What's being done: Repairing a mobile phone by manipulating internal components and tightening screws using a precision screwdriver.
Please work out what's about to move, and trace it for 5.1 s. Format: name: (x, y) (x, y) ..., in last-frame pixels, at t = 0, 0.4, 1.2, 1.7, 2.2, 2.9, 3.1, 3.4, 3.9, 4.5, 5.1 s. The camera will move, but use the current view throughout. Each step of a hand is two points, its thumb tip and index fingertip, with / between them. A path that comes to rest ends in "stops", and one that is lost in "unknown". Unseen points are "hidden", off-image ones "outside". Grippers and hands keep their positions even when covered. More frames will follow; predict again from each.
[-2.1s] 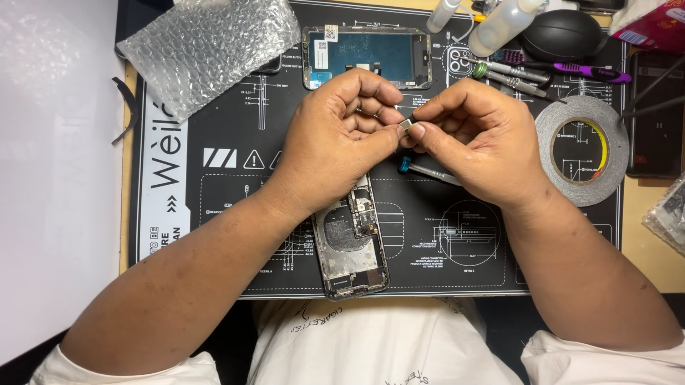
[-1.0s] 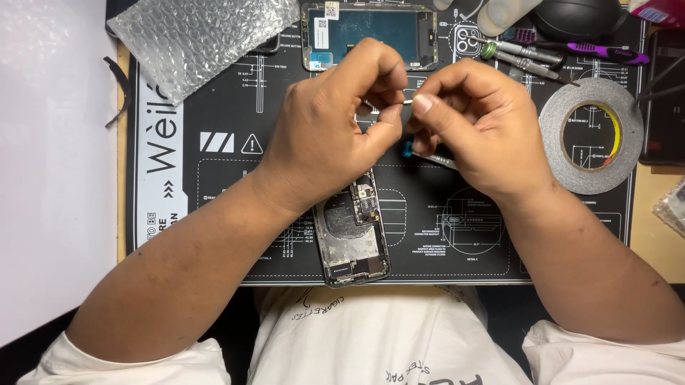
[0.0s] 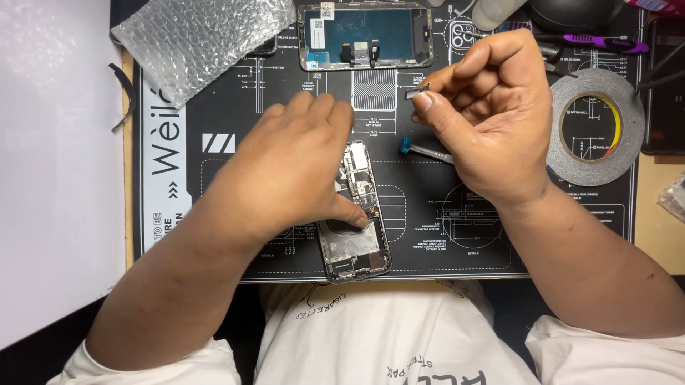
open phone chassis: (352, 212) (351, 215) (351, 127) (362, 110) (365, 113) (362, 108) (358, 105) (359, 101) (359, 103) (357, 105) (353, 102)
small SIM card tray: (416, 92) (412, 91) (428, 92) (426, 102) (404, 113) hidden hidden hidden hidden hidden hidden
left hand: (365, 231)/(336, 137) (365, 225)/(341, 148) (356, 129)/(334, 88) (362, 117)/(339, 86) (362, 118)/(340, 94) (366, 114)/(343, 82) (359, 111)/(336, 78) (356, 103)/(327, 70) (355, 101)/(329, 66) (356, 102)/(332, 68) (350, 101)/(327, 65)
right hand: (419, 96)/(467, 72) (415, 97)/(429, 55) (440, 110)/(442, 89) (432, 109)/(464, 83) (415, 117)/(423, 108) (406, 126)/(398, 106) (401, 130)/(393, 108) (394, 131)/(384, 95) (395, 126)/(386, 88) (393, 136)/(387, 90) (387, 136)/(381, 87)

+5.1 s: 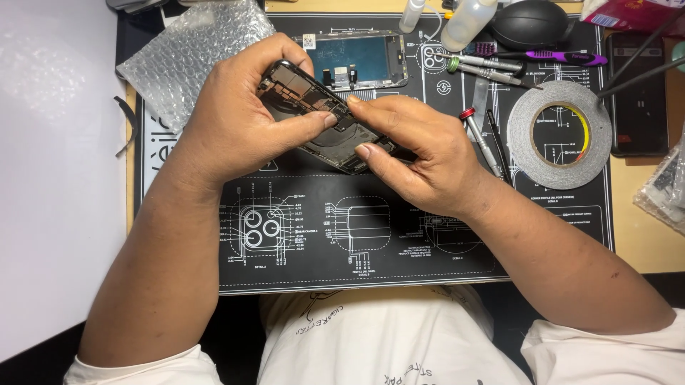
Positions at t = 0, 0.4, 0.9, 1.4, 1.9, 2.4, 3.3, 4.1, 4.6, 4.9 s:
open phone chassis: (324, 118) (325, 119) (327, 119) (326, 116) (321, 107) (322, 99) (318, 105) (338, 141) (347, 146) (342, 143)
left hand: (328, 118)/(304, 88) (330, 118)/(309, 90) (330, 114)/(307, 87) (328, 107)/(304, 82) (328, 92)/(307, 62) (321, 73)/(305, 47) (222, 2)/(300, 37) (280, 46)/(352, 91) (291, 54)/(360, 100) (266, 35)/(350, 92)
right hand: (363, 147)/(353, 105) (353, 149)/(345, 96) (347, 158)/(343, 90) (359, 152)/(354, 103) (354, 183)/(370, 67) (362, 161)/(373, 65) (356, 174)/(366, 65) (355, 195)/(315, 124) (355, 198)/(318, 132) (346, 190)/(326, 118)

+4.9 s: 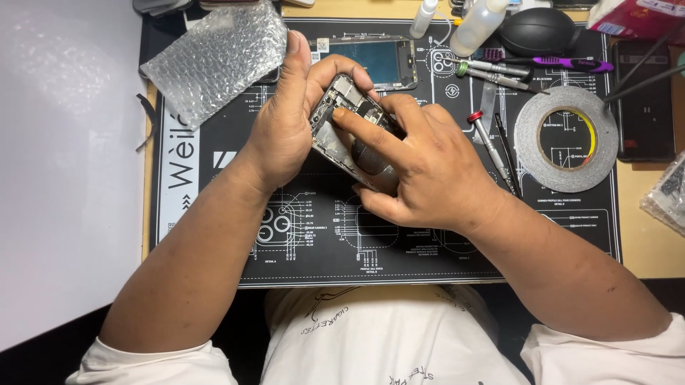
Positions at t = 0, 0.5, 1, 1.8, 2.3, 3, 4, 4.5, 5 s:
open phone chassis: (359, 137) (307, 134) (305, 157) (305, 177) (305, 177) (305, 177) (305, 177) (307, 164) (368, 188)
blue-capped precision screwdriver: hidden hidden (425, 170) (475, 120) (474, 117) (466, 123) (459, 123) stops
left hand: (291, 33)/(366, 89) (276, 33)/(312, 73) (310, 94)/(312, 103) (307, 112)/(289, 130) (348, 120)/(333, 122) (356, 121)/(364, 116) unknown
right hand: (357, 186)/(341, 115) (368, 164)/(370, 94) (429, 178)/(439, 167) (480, 128)/(488, 119) (479, 122)/(484, 118) (470, 125)/(478, 124) (497, 336)/(555, 307) unknown

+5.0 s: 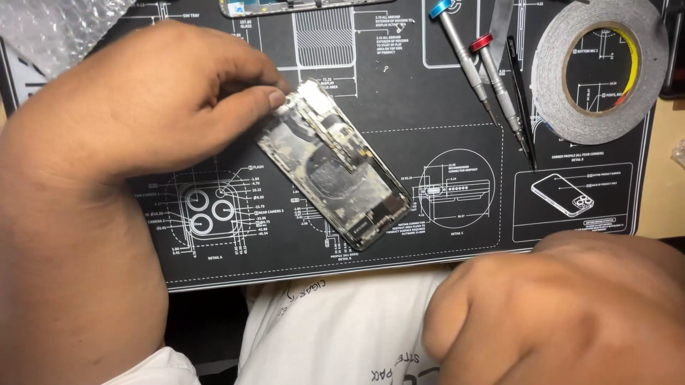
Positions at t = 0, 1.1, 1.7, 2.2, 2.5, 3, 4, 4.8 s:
blue-capped precision screwdriver: (466, 61) (473, 68) (472, 69) (483, 46) (489, 19) outside (422, 26) (417, 36)
left hand: (274, 96)/(279, 100) (237, 87)/(222, 112) (236, 85)/(220, 112) (240, 84)/(229, 104) (237, 109)/(241, 121) (251, 91)/(241, 107) (257, 61)/(259, 73) (313, 80)/(315, 75)
right hand: outside/(622, 332) (479, 69)/(492, 73) (467, 64)/(483, 67) (486, 40)/(493, 43) (494, 17)/(498, 31) outside (378, 48)/(380, 31) (376, 60)/(378, 34)

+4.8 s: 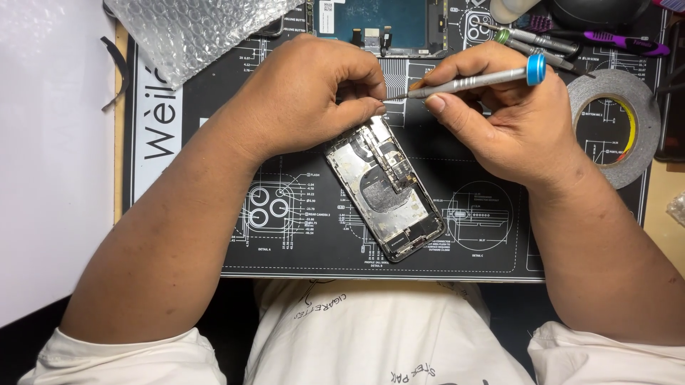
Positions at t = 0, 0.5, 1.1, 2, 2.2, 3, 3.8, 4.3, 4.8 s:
blue-capped precision screwdriver: (471, 82) (489, 82) (505, 120) (473, 152) stops
red-capped precision screwdriver: (524, 150) (524, 150) (524, 150) (528, 138) (614, 6) (552, 65) (536, 68) (539, 65) (536, 94)
left hand: (375, 108)/(378, 104) (388, 105)/(388, 101) (369, 82)/(366, 80) (368, 80)/(364, 79) (372, 82)/(366, 81) (400, 105)/(392, 98) (398, 106)/(394, 97) (399, 108)/(393, 98) (351, 98)/(342, 104)
right hand: (432, 97)/(436, 78) (442, 94)/(450, 76) (503, 138)/(516, 132) (518, 124)/(535, 132) (594, 32)/(581, 46) (473, 84)/(483, 65) (462, 87)/(471, 69) (461, 86)/(469, 71) (467, 78)/(484, 61)

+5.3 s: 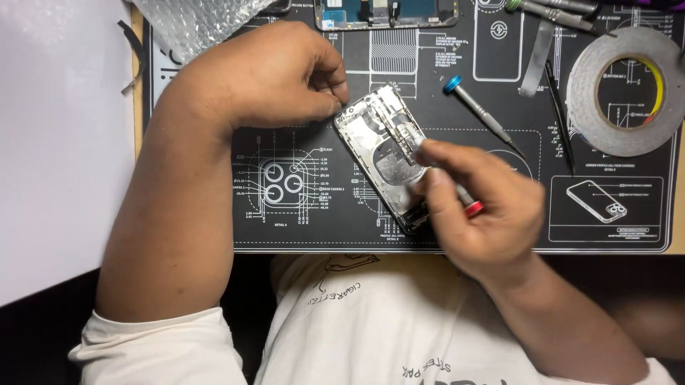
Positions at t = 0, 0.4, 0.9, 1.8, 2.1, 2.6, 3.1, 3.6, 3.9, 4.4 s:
red-capped precision screwdriver: (444, 182) (378, 167) (375, 165) (375, 169) (387, 169) (376, 163) (377, 162) (375, 159) (375, 163) (375, 168)
right hand: (433, 173)/(432, 148) (382, 181)/(375, 157) (379, 178)/(371, 153) (373, 178)/(374, 160) (375, 169)/(390, 167) (374, 168)/(395, 188) (374, 169)/(398, 194) (378, 166)/(395, 184) (373, 167)/(393, 187) (370, 168)/(385, 167)

